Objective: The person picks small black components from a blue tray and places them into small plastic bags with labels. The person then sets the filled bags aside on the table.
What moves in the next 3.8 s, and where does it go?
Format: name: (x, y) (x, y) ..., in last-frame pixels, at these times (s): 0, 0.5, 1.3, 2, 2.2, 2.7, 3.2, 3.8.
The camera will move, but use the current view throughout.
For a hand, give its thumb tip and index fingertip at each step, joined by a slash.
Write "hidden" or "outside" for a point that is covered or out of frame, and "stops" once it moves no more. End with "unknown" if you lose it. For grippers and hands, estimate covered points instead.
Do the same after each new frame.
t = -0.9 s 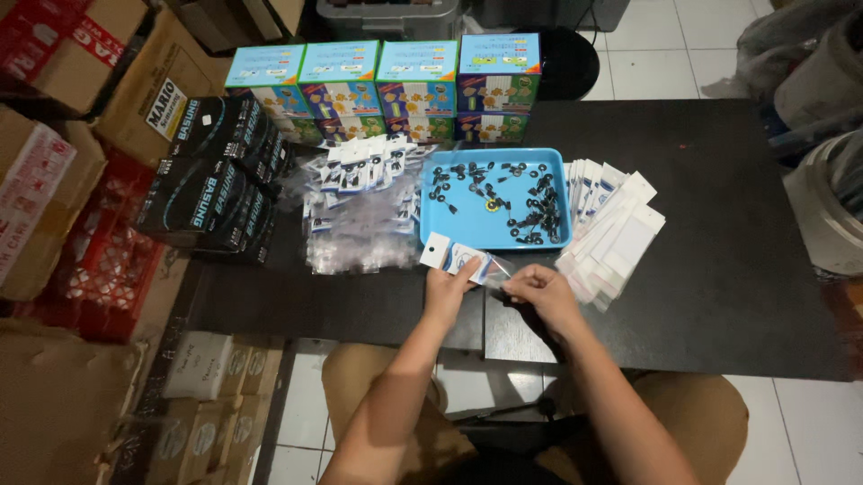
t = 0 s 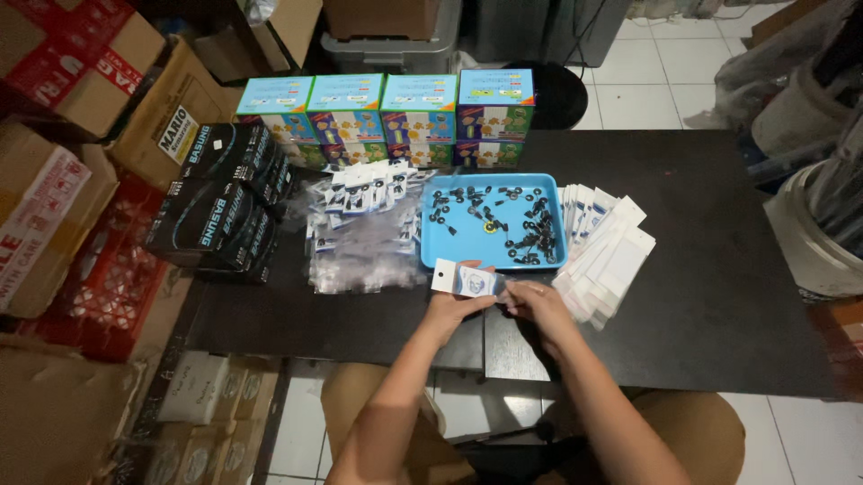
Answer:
small black ring component: hidden hidden hidden (460, 234) (483, 233) (552, 301) (478, 286) (477, 281)
right hand: (508, 284)/(505, 286) (504, 290)/(493, 290) (558, 256)/(550, 259) (455, 238)/(466, 234) (478, 235)/(488, 232) (553, 307)/(556, 295) (507, 293)/(509, 285) (516, 326)/(489, 292)

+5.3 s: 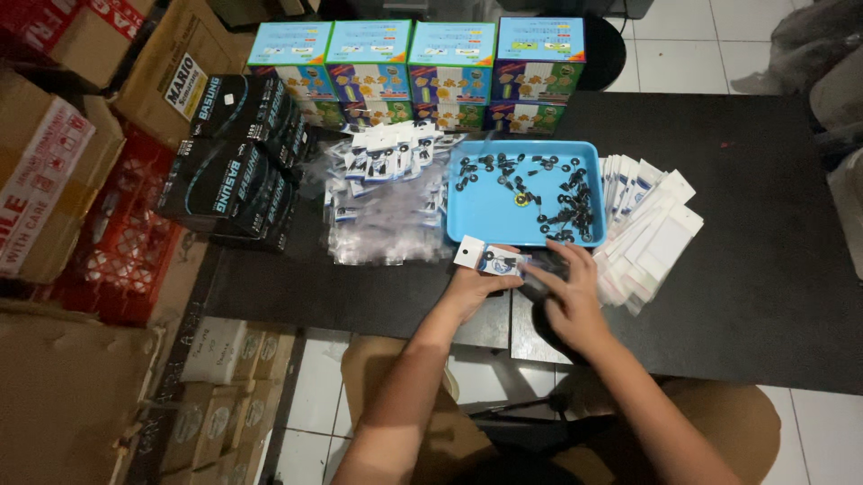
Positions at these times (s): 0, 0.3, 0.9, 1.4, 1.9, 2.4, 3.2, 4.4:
small clear plastic bag with white and blue label: (499, 261) (498, 259) (499, 258) (500, 261) (500, 261) (501, 262) (504, 260) (434, 151)
small black component: hidden hidden (552, 190) (591, 283) (529, 279) (511, 265) hidden hidden
left hand: (525, 284)/(516, 253) (524, 282)/(513, 249) (525, 280)/(513, 249) (525, 284)/(514, 249) (526, 287)/(516, 252) (523, 288)/(515, 254) (504, 250)/(520, 243) (449, 182)/(407, 136)
right hand: (555, 301)/(524, 266) (578, 212)/(577, 206) (549, 188)/(559, 173) (594, 286)/(603, 279) (533, 285)/(539, 273) (555, 311)/(531, 273) (531, 314)/(507, 273) (573, 308)/(559, 286)

